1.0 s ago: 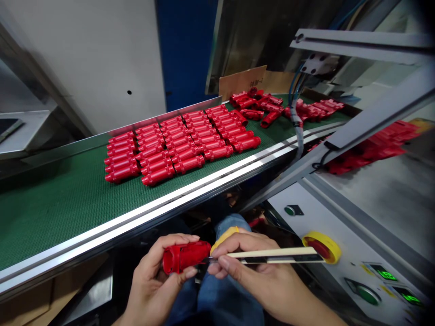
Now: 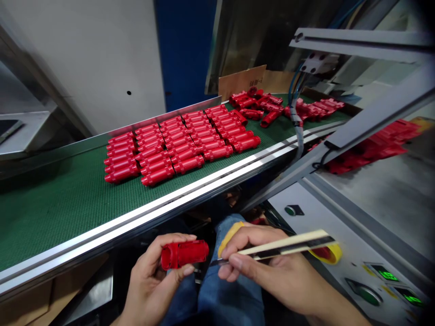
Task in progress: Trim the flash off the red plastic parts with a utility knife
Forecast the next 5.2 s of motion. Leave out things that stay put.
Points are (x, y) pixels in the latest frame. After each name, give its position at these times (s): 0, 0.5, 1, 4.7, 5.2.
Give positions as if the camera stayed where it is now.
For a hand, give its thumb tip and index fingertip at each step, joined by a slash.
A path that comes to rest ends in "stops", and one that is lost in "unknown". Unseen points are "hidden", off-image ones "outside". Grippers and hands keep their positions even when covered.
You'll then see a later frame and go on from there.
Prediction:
cream utility knife: (275, 248) (281, 291) (281, 290) hidden hidden
right hand: (227, 262)/(221, 263) (221, 283)/(211, 276) (221, 282)/(210, 276) outside outside

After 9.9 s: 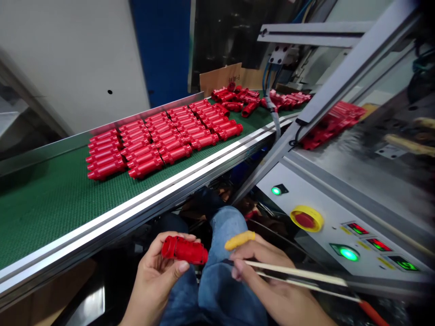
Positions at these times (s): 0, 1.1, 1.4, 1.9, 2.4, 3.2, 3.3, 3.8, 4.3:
red plastic tubular part: (185, 251) (211, 290) (202, 272) (201, 261) (200, 263) (200, 264) (200, 264) (198, 264) (200, 267)
cream utility knife: (292, 275) (243, 242) (258, 270) (258, 298) (242, 302) (242, 302) (243, 303) (230, 304) (280, 280)
left hand: (189, 254)/(182, 236) (199, 269)/(206, 272) (205, 262)/(201, 240) (203, 259)/(192, 238) (204, 265)/(192, 241) (203, 266)/(192, 241) (204, 266)/(192, 241) (205, 268)/(192, 243) (199, 264)/(188, 241)
right hand: (239, 255)/(235, 265) (208, 253)/(217, 258) (221, 244)/(214, 235) (223, 276)/(215, 263) (221, 284)/(210, 271) (221, 285)/(213, 275) (220, 285)/(213, 274) (217, 287)/(206, 271) (242, 265)/(233, 260)

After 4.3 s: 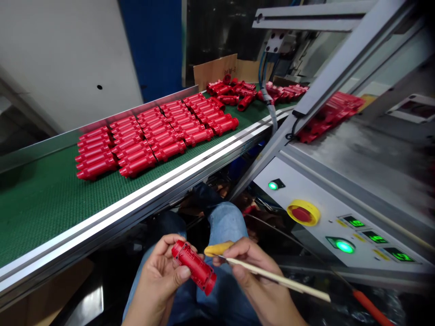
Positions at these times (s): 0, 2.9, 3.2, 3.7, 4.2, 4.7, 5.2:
red plastic tubular part: (194, 267) (228, 237) (211, 262) (215, 264) (216, 261) (210, 281) (201, 292)
cream utility knife: (275, 278) (291, 262) (275, 274) (276, 279) (277, 276) (275, 304) (266, 310)
left hand: (192, 265)/(182, 241) (230, 221)/(226, 233) (202, 254)/(204, 239) (210, 268)/(199, 266) (207, 274)/(199, 259) (216, 258)/(218, 264) (201, 262)/(212, 278)
right hand: (237, 265)/(227, 259) (241, 253)/(233, 249) (234, 260)/(229, 272) (234, 264)/(234, 276) (235, 260)/(235, 278) (226, 279)/(224, 286) (226, 301)/(221, 287)

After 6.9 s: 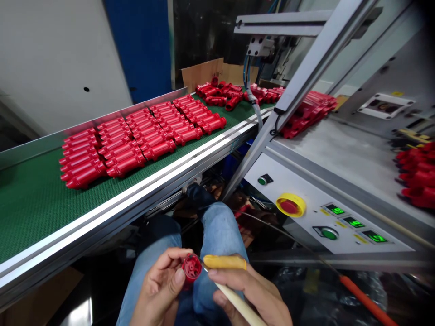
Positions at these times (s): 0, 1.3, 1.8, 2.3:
red plastic tubular part: (191, 269) (189, 273) (189, 276) (183, 289)
cream utility knife: (238, 303) hidden (252, 303) (248, 302)
left hand: (186, 266)/(189, 253) (186, 258)/(194, 256) (187, 260)/(196, 258) (180, 253)/(194, 273)

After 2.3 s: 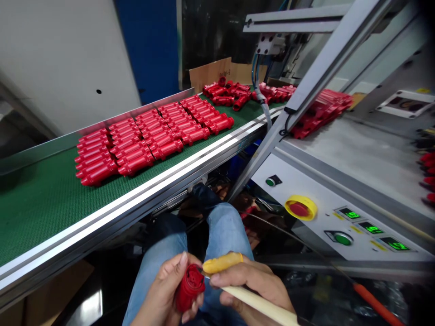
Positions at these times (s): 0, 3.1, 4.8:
red plastic tubular part: (190, 286) (191, 276) (193, 273)
cream utility knife: (257, 303) (296, 290) (283, 301)
left hand: (187, 251)/(201, 271) (188, 255)/(199, 264) (191, 255)/(200, 256)
right hand: (220, 301)/(214, 283) (252, 319)/(243, 324) outside

